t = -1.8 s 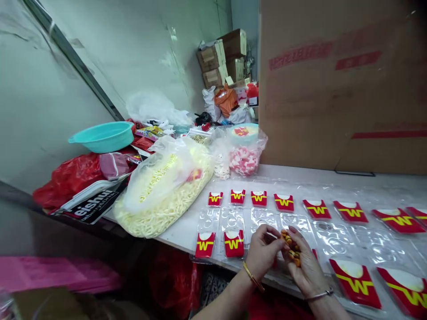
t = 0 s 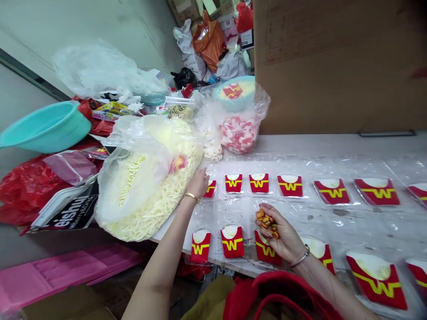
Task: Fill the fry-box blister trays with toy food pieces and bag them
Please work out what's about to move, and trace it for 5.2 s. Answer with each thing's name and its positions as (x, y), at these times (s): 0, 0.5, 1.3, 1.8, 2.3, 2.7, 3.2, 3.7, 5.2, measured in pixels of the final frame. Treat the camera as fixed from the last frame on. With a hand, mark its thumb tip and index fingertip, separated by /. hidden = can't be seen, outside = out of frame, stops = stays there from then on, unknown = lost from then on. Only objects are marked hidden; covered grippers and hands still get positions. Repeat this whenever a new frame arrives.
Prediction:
handful of toy burgers: (267, 222) (265, 221) (267, 218) (272, 218) (285, 218) (291, 216) (301, 216) (318, 210) (368, 220)
small toy burger: hidden (254, 199) (227, 170) (229, 165) stops
small toy burger: hidden hidden hidden (264, 206) (249, 165) (251, 164) stops
small toy burger: hidden hidden hidden hidden hidden hidden (295, 204) (280, 163) (282, 162)
left hand: (213, 178)/(214, 177) (252, 196)/(251, 198) (225, 174)/(231, 170) (262, 204)/(261, 198) (250, 166)/(251, 166) (251, 169)/(254, 170) (302, 200)/(295, 199) (283, 165)/(283, 165) (324, 174)/(325, 174)
right hand: (264, 208)/(263, 206) (261, 206)/(262, 205) (262, 206)/(265, 202) (268, 202)/(270, 201) (283, 200)/(279, 203) (290, 200)/(283, 192) (302, 198)/(296, 196) (319, 194)/(314, 196) (380, 201)/(356, 200)

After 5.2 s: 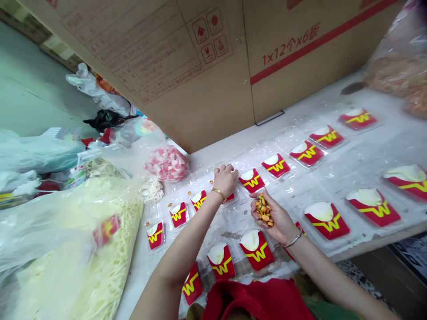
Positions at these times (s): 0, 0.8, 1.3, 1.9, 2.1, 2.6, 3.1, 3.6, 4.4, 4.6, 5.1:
handful of toy burgers: (263, 211) (298, 206) (305, 199) (339, 196) (346, 192) (348, 188) (371, 175) (381, 177) (400, 162) (413, 169) (424, 173)
small toy burger: hidden hidden hidden hidden hidden hidden hidden hidden (375, 128) (349, 100) (345, 103)
left hand: (238, 178)/(240, 177) (257, 156)/(260, 156) (273, 166)/(277, 158) (287, 138)/(290, 139) (288, 142)/(289, 145) (350, 175)/(346, 168) (334, 126)/(322, 127) (306, 122)/(308, 124) (384, 125)/(370, 129) (351, 102)/(348, 103) (340, 104)/(339, 108)
right hand: (264, 191)/(253, 197) (294, 186)/(288, 191) (305, 182)/(302, 183) (340, 181)/(332, 182) (351, 176)/(340, 183) (361, 163)/(337, 176) (374, 158)/(360, 162) (381, 161)/(368, 161) (407, 143)/(390, 144) (424, 150)/(402, 158) outside/(412, 146)

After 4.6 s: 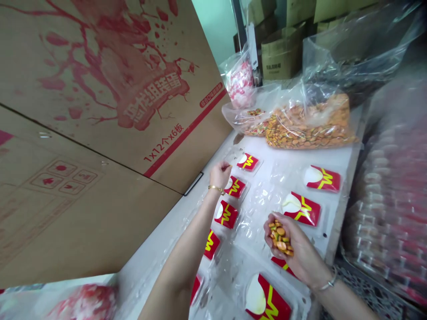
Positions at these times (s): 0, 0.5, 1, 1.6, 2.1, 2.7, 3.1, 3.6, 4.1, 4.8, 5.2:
handful of toy burgers: (280, 237) (290, 235) (303, 236) (335, 248) (340, 251) (339, 298) (341, 299) outside outside outside outside
small toy burger: hidden hidden hidden (294, 175) (299, 179) (303, 185) stops
small toy burger: hidden hidden hidden hidden hidden (274, 206) (277, 209) (281, 213) stops
small toy burger: hidden hidden hidden hidden hidden hidden hidden (286, 286) (280, 271) (274, 256) (274, 256)
small toy burger: hidden hidden hidden hidden hidden hidden hidden hidden hidden outside (239, 306)
left hand: (232, 168)/(231, 169) (233, 163)/(237, 164) (306, 230)/(307, 232) (298, 177)/(300, 177) (312, 193)/(318, 185) (278, 208)/(277, 210) (281, 216)/(284, 212) (294, 303)/(290, 301) (271, 268)/(271, 269) outside outside/(241, 319)
right hand: (275, 215)/(272, 223) (286, 210)/(276, 200) (289, 227)/(294, 199) (327, 227)/(319, 227) (337, 227)/(328, 228) (329, 268)/(323, 269) (334, 260)/(329, 279) (320, 311)/outside (317, 313)/(309, 303) outside outside

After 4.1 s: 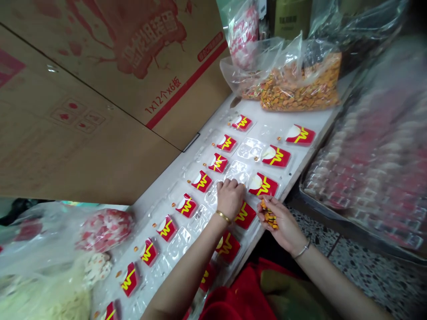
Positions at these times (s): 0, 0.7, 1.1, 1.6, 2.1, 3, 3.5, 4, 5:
handful of toy burgers: (269, 216) (247, 261) (248, 243) (247, 244) (229, 288) outside (203, 319) outside outside
small toy burger: hidden (237, 240) (220, 212) (224, 214) (227, 215) stops
small toy burger: hidden hidden hidden hidden (198, 248) (213, 245) stops
left hand: (243, 189)/(244, 192) (235, 248)/(237, 243) (217, 218)/(220, 215) (221, 223)/(225, 210) (192, 254)/(194, 253) (196, 311)/(201, 304) (181, 282)/(184, 282) outside outside
right hand: (264, 201)/(262, 200) (237, 237)/(239, 248) (239, 222)/(239, 230) (238, 227)/(242, 228) (220, 273)/(220, 266) (194, 295)/(196, 286) (191, 304)/(195, 296) outside/(180, 303) outside

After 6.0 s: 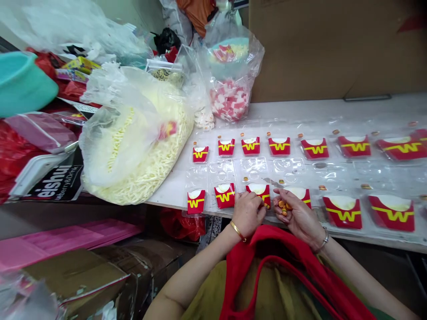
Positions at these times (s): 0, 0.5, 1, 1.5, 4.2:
handful of toy burgers: (284, 207) (267, 210) (248, 208) (218, 210) hidden
small toy burger: (266, 205) (212, 181) (210, 182) (207, 184) hidden
left hand: (266, 208)/(264, 210) (210, 181)/(210, 182) (213, 185)/(215, 180) (198, 198)/(202, 194) unknown
right hand: (279, 192)/(277, 192) (263, 201)/(261, 198) (242, 199)/(243, 195) (213, 204)/(214, 195) unknown

